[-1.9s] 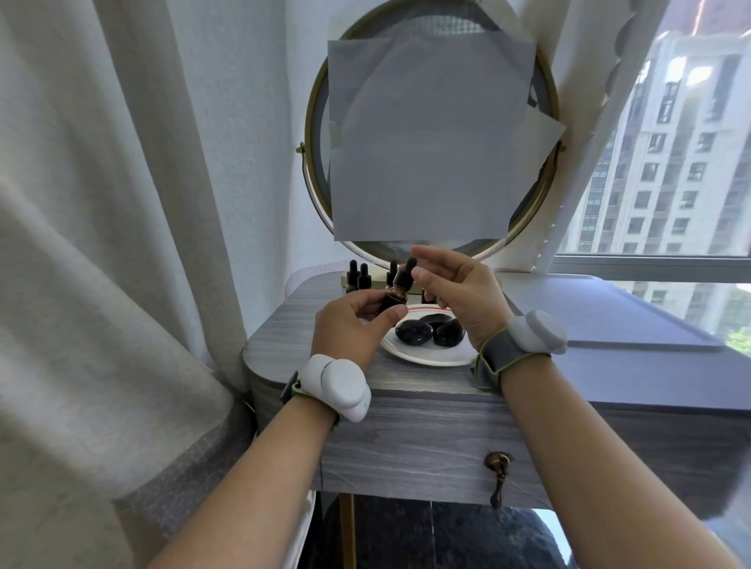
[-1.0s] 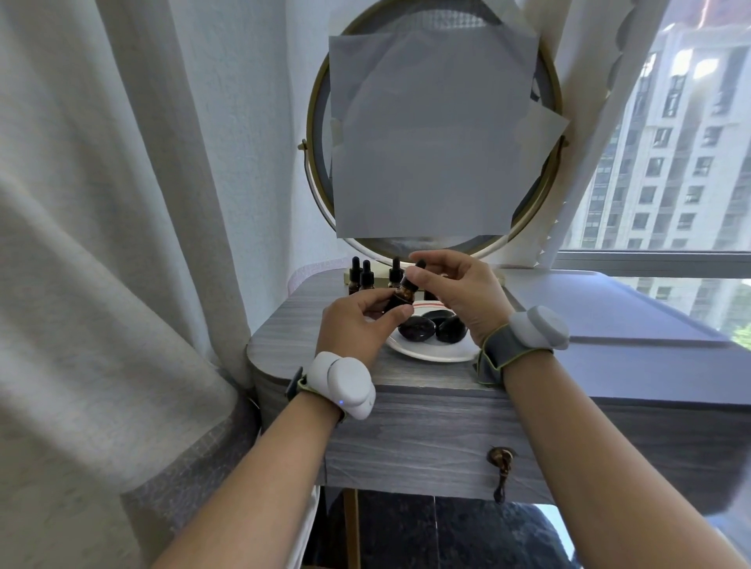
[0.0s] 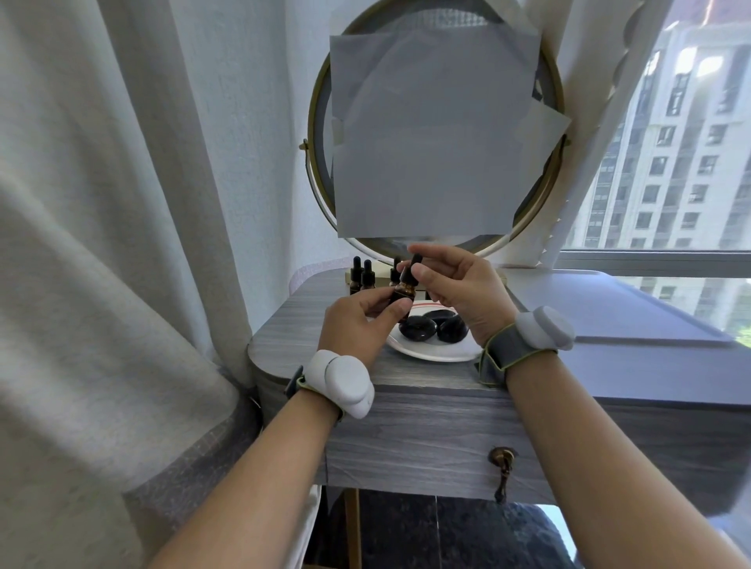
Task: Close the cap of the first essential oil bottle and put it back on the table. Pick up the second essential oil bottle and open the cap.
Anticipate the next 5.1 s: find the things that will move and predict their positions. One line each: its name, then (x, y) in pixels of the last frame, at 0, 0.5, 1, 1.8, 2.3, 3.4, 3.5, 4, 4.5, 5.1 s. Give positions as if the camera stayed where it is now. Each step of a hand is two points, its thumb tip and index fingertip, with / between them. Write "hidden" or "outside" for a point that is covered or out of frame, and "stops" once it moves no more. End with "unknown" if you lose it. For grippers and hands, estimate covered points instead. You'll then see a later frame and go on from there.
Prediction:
amber dropper bottle with black cap: (402, 292) (407, 294) (397, 286) (326, 273) (335, 266) stops
amber essential oil bottle: (356, 285) (356, 285) (356, 285) (356, 285) (356, 285) (356, 285) (356, 285) (357, 287) (347, 266) (392, 274)
black dropper cap with glass pipette: (357, 269) (357, 269) (357, 269) (357, 269) (357, 269) (357, 269) (357, 269) (355, 270) (356, 247) (422, 265)
left hand: (406, 298)/(407, 283) (414, 306)/(411, 288) (406, 297)/(401, 285) (331, 277)/(323, 280) (339, 281)/(336, 280) (340, 293)/(346, 275) (341, 298)/(350, 278) (357, 303)/(344, 287) (361, 277)/(347, 263) (409, 290)/(403, 269)
right hand: (416, 269)/(410, 250) (406, 270)/(412, 255) (418, 259)/(421, 246) (458, 250)/(456, 249) (452, 246)/(449, 247) (450, 252)/(446, 253) (450, 251)/(447, 253) (452, 251)/(450, 251) (456, 250)/(453, 250) (432, 254)/(431, 262)

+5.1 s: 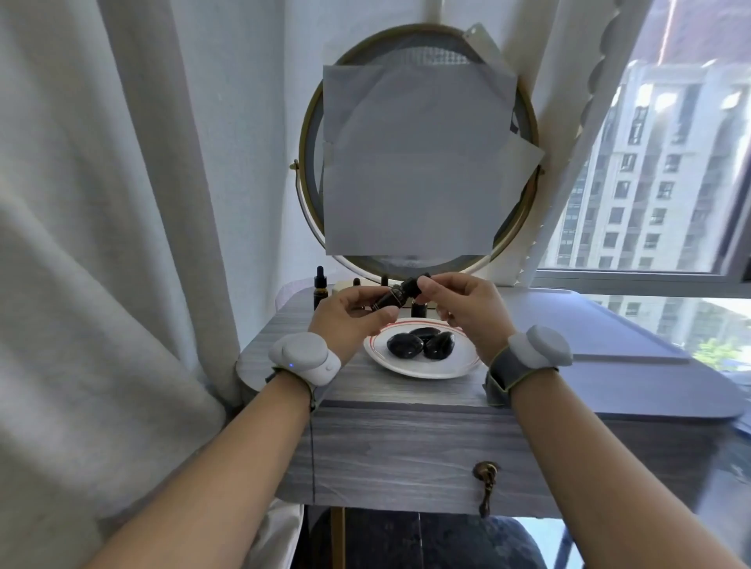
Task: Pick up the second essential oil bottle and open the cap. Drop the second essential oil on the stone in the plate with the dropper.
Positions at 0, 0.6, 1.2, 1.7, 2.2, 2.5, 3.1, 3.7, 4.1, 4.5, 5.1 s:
amber essential oil bottle: (391, 300) (404, 311) (404, 308) (405, 310) (404, 309) (403, 309) (403, 308) (398, 307) stops
black dropper cap with glass pipette: (412, 287) (422, 297) (420, 291) (425, 292) (422, 293) (422, 293) (423, 291) (423, 290) (438, 281) (445, 277) (421, 296)
left hand: (397, 309)/(392, 289) (408, 317)/(401, 299) (400, 302)/(406, 301) (403, 308)/(405, 301) (403, 312)/(403, 298) (401, 311)/(401, 297) (400, 310)/(400, 295) (395, 311)/(394, 293) (389, 312)/(388, 290) (387, 314)/(384, 292) (395, 315)/(392, 293)
right hand: (420, 275)/(418, 282) (422, 279)/(423, 296) (426, 280)/(424, 274) (437, 276)/(433, 276) (434, 277)/(433, 280) (431, 279)/(430, 276) (435, 280)/(431, 271) (436, 283)/(431, 269) (449, 271)/(446, 270) (456, 267)/(454, 269) (431, 281)/(431, 284)

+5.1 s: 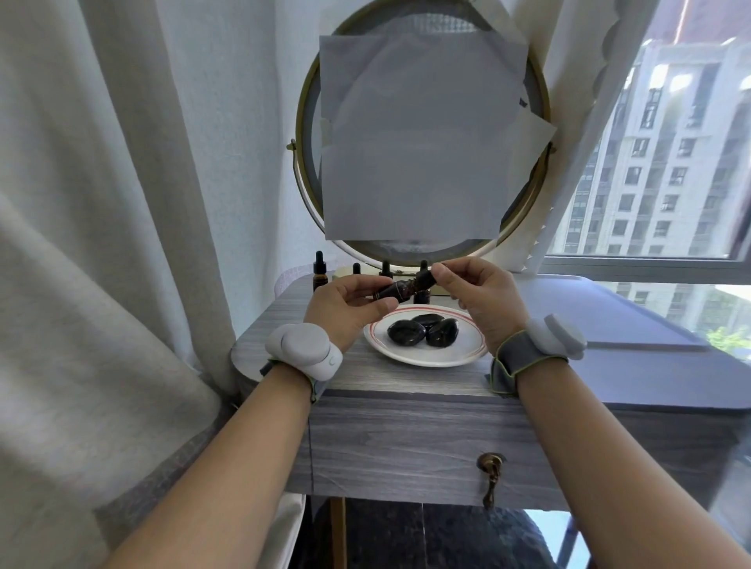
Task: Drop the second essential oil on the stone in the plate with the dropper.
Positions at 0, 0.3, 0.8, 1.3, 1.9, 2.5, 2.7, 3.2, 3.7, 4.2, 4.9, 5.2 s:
black dropper cap with glass pipette: (424, 280) (424, 281) (449, 264) (453, 260) (425, 281) (426, 283) (427, 284) (430, 279) (449, 263) (454, 260) (451, 262) (459, 259)
left hand: (396, 301)/(393, 277) (397, 301)/(394, 278) (392, 301)/(388, 280) (391, 300)/(385, 280) (400, 301)/(397, 281) (402, 300)/(399, 282) (402, 301)/(399, 282) (412, 308)/(407, 289) (403, 304)/(398, 282) (399, 300)/(395, 281) (399, 303)/(395, 281) (384, 290)/(381, 274)
right hand: (434, 265)/(434, 268) (433, 264)/(435, 269) (462, 246)/(459, 258) (467, 244)/(463, 255) (432, 260)/(436, 272) (433, 262)/(438, 274) (433, 263)/(438, 275) (435, 257)/(437, 272) (460, 244)/(457, 259) (470, 242)/(464, 255) (465, 243)/(461, 258) (473, 242)/(470, 256)

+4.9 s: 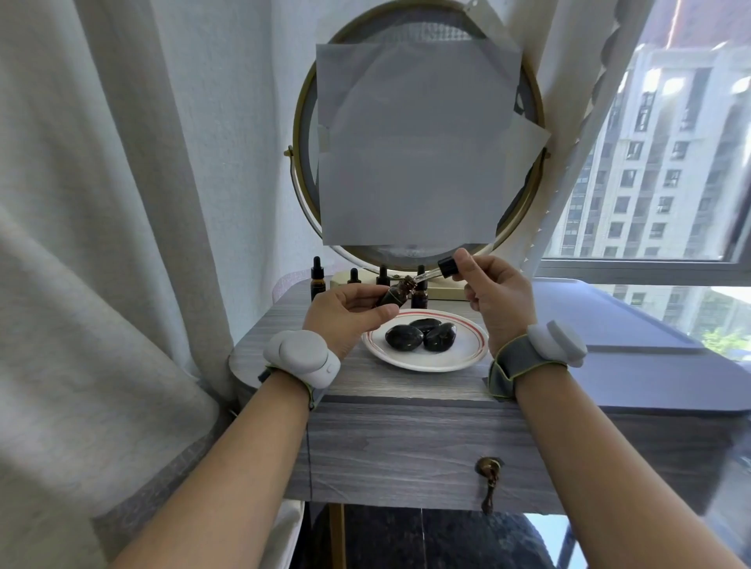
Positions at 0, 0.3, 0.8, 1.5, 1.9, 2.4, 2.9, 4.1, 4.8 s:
amber essential oil bottle: (395, 296) (382, 287) (376, 283) stops
black dropper cap with glass pipette: (447, 267) (455, 265) (436, 289) (424, 297) (423, 301) (436, 298) (415, 298) (425, 298) (458, 296)
left hand: (397, 308)/(392, 287) (382, 295)/(378, 280) (376, 291)/(374, 279) stops
right hand: (461, 248)/(457, 263) (469, 247)/(466, 261) (443, 264)/(446, 285) (424, 274)/(433, 288) (422, 278)/(432, 290) (434, 276)/(445, 290) (412, 275)/(424, 289) (424, 274)/(433, 286) (458, 274)/(467, 289)

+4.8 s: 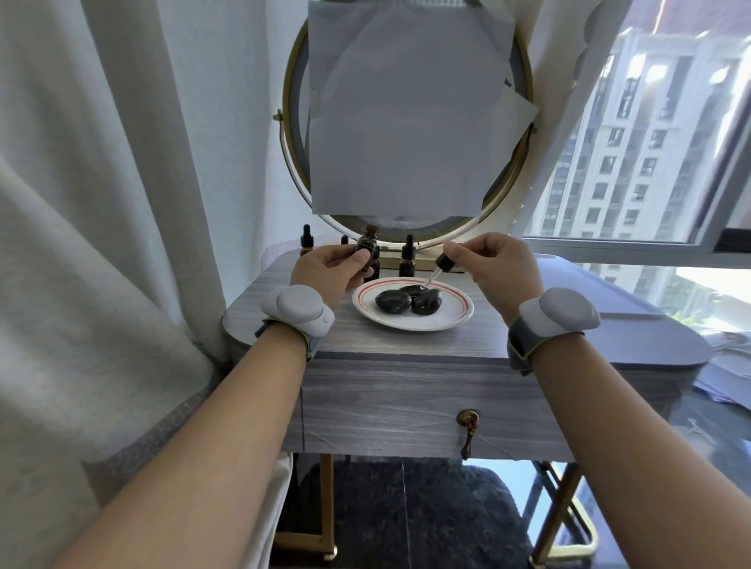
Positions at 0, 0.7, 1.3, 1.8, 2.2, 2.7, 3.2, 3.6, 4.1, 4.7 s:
black dropper cap with glass pipette: (445, 262) (440, 269) (461, 267) (454, 264) (445, 268) (459, 266) (457, 250) (432, 255) (424, 262) (422, 264)
right hand: (446, 240)/(453, 255) (442, 248)/(452, 264) (462, 246)/(469, 261) (455, 242)/(463, 255) (445, 248)/(455, 261) (458, 244)/(467, 258) (461, 229)/(463, 243) (433, 234)/(439, 247) (423, 240)/(434, 253) (419, 242)/(430, 255)

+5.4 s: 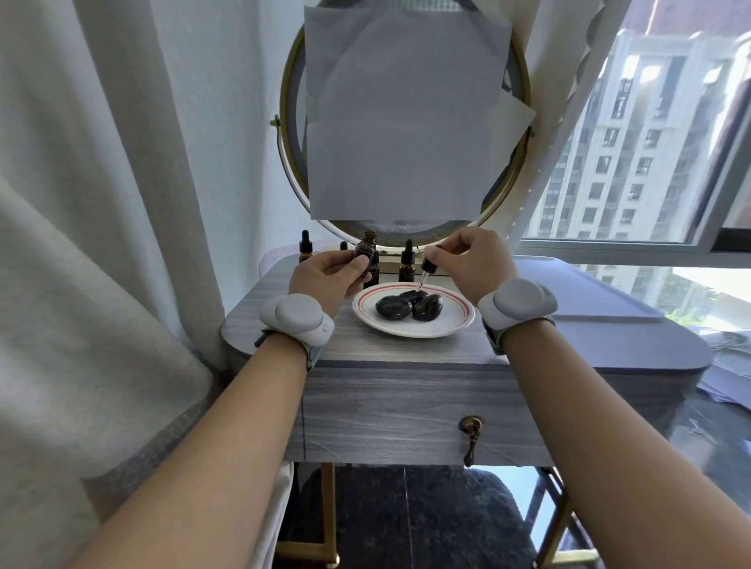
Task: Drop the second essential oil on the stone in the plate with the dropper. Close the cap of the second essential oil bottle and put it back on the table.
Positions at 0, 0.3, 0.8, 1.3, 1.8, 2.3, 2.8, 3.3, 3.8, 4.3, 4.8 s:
amber essential oil bottle: (365, 250) (365, 250) (365, 250) (365, 250) (365, 251) (365, 252) (374, 253) (383, 260) stops
black dropper cap with glass pipette: (428, 265) (418, 268) (428, 269) (426, 266) (416, 269) (436, 268) (448, 241) (437, 222) (431, 228) (407, 233) (396, 244)
left hand: (363, 256)/(361, 251) (363, 257)/(362, 252) (363, 258)/(362, 252) (363, 257)/(362, 251) (362, 257)/(361, 250) (363, 257)/(362, 251) (371, 257)/(367, 244) (383, 267)/(380, 254) stops
right hand: (426, 245)/(437, 256) (413, 246)/(424, 257) (424, 249)/(437, 259) (423, 245)/(433, 255) (411, 247)/(423, 258) (432, 248)/(443, 258) (455, 227)/(454, 242) (448, 210)/(449, 224) (440, 209)/(439, 227) (413, 217)/(412, 216) (405, 226)/(398, 220)

